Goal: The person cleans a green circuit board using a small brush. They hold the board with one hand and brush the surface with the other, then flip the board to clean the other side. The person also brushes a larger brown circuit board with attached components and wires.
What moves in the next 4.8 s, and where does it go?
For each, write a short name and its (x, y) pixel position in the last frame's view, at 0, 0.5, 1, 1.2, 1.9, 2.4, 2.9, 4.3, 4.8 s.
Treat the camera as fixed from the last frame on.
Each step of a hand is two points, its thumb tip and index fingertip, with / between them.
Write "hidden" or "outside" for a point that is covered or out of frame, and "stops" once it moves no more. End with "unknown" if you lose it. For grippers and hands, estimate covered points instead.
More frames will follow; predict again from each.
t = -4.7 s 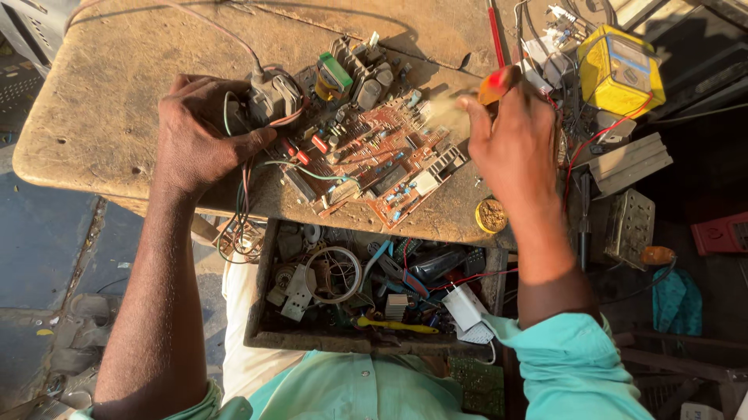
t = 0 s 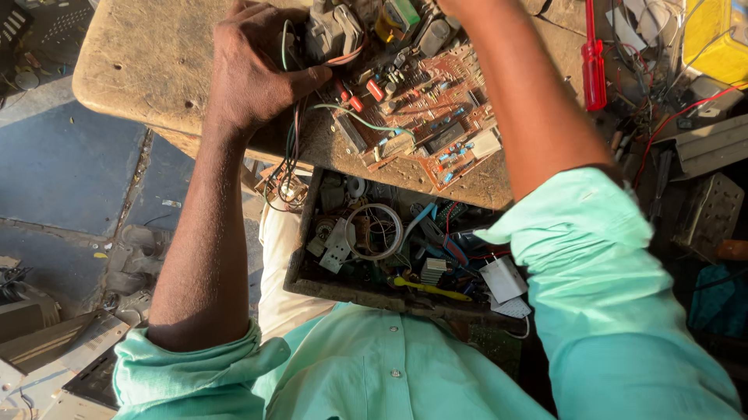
paintbrush with orange and red handle: hidden hidden hidden (492, 31) (502, 96) (492, 139) (478, 151) (428, 106) (500, 86)
large brown circuit board with components and wires: (409, 87) (401, 88) (411, 88) (409, 93) (403, 85) (409, 86) (405, 84) (391, 94) (404, 89)
left hand: (318, 76)/(303, 28) (319, 70)/(301, 14) (321, 73)/(301, 19) (318, 72)/(300, 16) (318, 69)/(283, 1) (320, 72)/(288, 8) (318, 71)/(285, 11) (317, 80)/(301, 21) (320, 79)/(300, 19)

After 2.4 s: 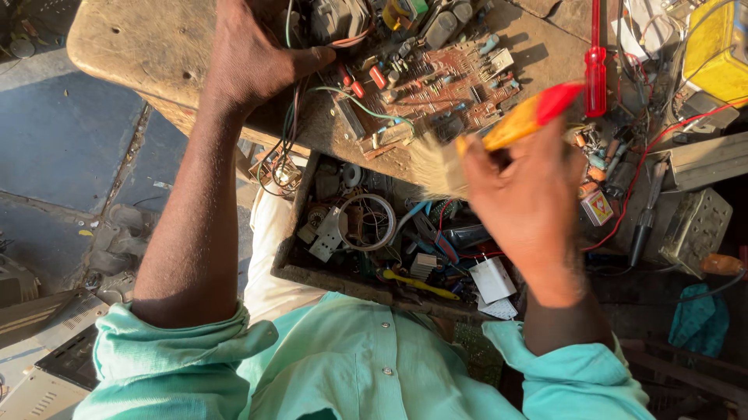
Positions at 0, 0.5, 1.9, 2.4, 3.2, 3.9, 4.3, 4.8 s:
paintbrush with orange and red handle: (493, 136) (479, 148) (432, 95) (505, 83) (499, 79) (525, 99) (531, 86) (493, 116)
large brown circuit board with components and wires: (411, 79) (408, 77) (393, 86) (407, 81) (410, 70) (416, 78) (415, 80) (414, 85)
left hand: (322, 59)/outside (320, 57)/outside (318, 66)/(305, 4) (321, 66)/(304, 2) (319, 60)/(304, 1) (313, 64)/(303, 9) (315, 64)/(301, 4) (317, 68)/(302, 13)
right hand: (469, 145)/(522, 113) (459, 145)/(486, 131) (424, 92)/(448, 74) (485, 96)/(507, 72) (491, 73)/(524, 40) (505, 93)/(534, 74) (520, 94)/(551, 70) (488, 101)/(523, 63)

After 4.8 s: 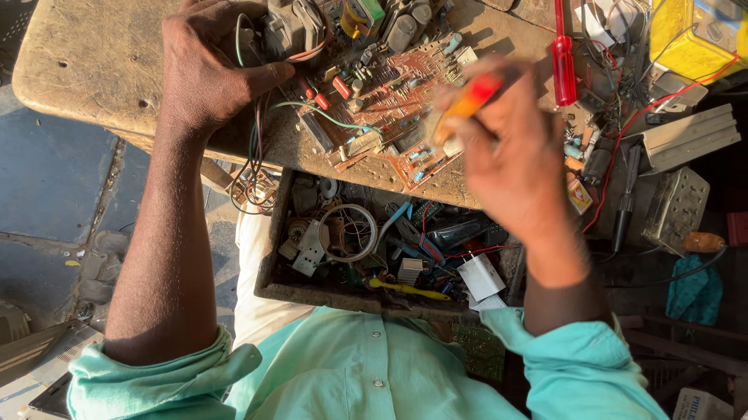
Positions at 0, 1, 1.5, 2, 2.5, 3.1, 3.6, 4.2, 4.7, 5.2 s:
paintbrush with orange and red handle: (459, 111) (489, 77) (463, 115) (500, 76) (488, 118) (584, 115) (544, 116) (541, 116) (547, 120) (550, 129)
large brown circuit board with components and wires: (383, 84) (381, 79) (386, 78) (383, 86) (384, 90) (383, 81) (390, 83) (387, 78) (390, 93) (391, 102)
left hand: (282, 75)/(260, 19) (282, 69)/(263, 11) (279, 73)/(261, 15) (277, 78)/(258, 20) (279, 78)/(257, 18) (276, 74)/(259, 13) (287, 83)/(268, 18) (287, 82)/(260, 11) (281, 89)/(250, 11) (282, 67)/outside
right hand: (453, 96)/(483, 55) (487, 86)/(525, 52) (466, 98)/(500, 79) (496, 91)/(527, 68) (485, 103)/(517, 92) (564, 117)/(596, 121) (529, 138)/(545, 139) (526, 136)/(547, 137) (535, 155)/(531, 131) (532, 163)/(529, 137)

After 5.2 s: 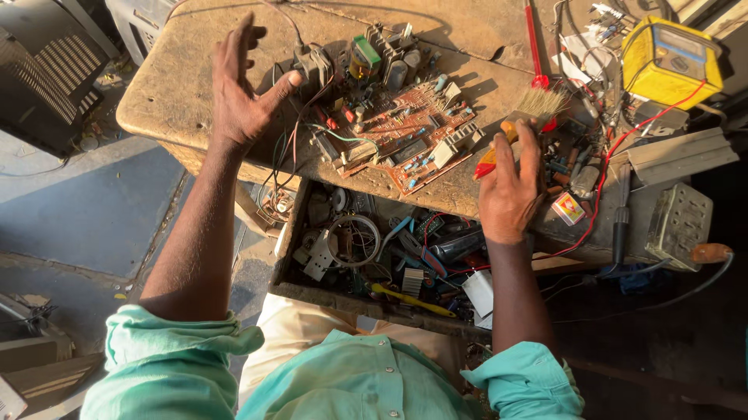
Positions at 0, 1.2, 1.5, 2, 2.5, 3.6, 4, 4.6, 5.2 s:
paintbrush with orange and red handle: (517, 128) (510, 116) (507, 116) (505, 115) (498, 125) (508, 121) stops
left hand: (302, 84)/(248, 18) (407, 101)/(428, 74) (415, 50)/(439, 25) (159, 140)/(121, 104) (113, 151)/(63, 132) (412, 102)/(445, 84) (410, 109)/(442, 99) (411, 102)/(424, 84) (408, 99)/(418, 89)
right hand: (507, 159)/(499, 135) (498, 131)/(500, 122) (497, 139)/(498, 125) (492, 136)/(498, 125) (491, 140)/(494, 127) (500, 137)/(501, 124) stops

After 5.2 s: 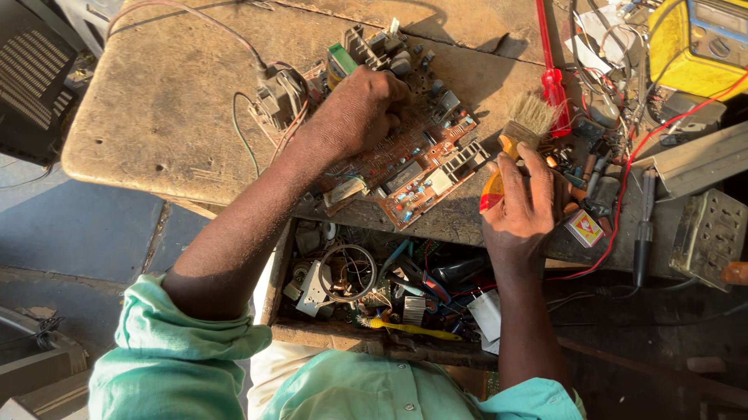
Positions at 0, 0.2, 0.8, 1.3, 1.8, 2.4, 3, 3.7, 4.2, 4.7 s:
left hand: (397, 120)/(408, 107) (393, 118)/(402, 110) (394, 120)/(405, 102) (399, 102)/(410, 97) (310, 157)/(309, 131) (355, 157)/(377, 123) (360, 141)/(370, 110) (356, 118)/(360, 122) (353, 118)/(366, 117) (352, 129)/(385, 117)

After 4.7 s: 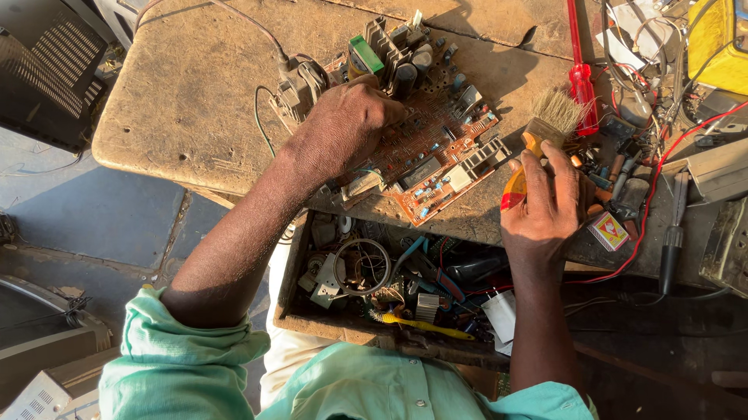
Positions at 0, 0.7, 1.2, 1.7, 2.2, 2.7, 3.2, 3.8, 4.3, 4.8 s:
paintbrush with orange and red handle: (533, 144) (530, 144) (527, 148) (555, 199) (461, 223) (400, 183) (278, 110) (287, 119) (260, 105) (270, 112)
left hand: (368, 120)/(403, 108) (328, 111)/(327, 78) (330, 233)/(288, 166) (336, 224)/(294, 169) (332, 226)/(289, 172) (310, 206)/(291, 182) (305, 208)/(284, 186) (310, 206)/(274, 186) (311, 206)/(268, 174) (310, 205)/(265, 174)
right hand: (518, 162)/(526, 153) (516, 164)/(528, 153) (511, 165)/(528, 157) (553, 198)/(578, 195) (447, 221)/(467, 215) (375, 183)/(385, 157) (261, 124)/(284, 116) (266, 122)/(275, 109) (241, 115)/(245, 102) (265, 121)/(273, 108)

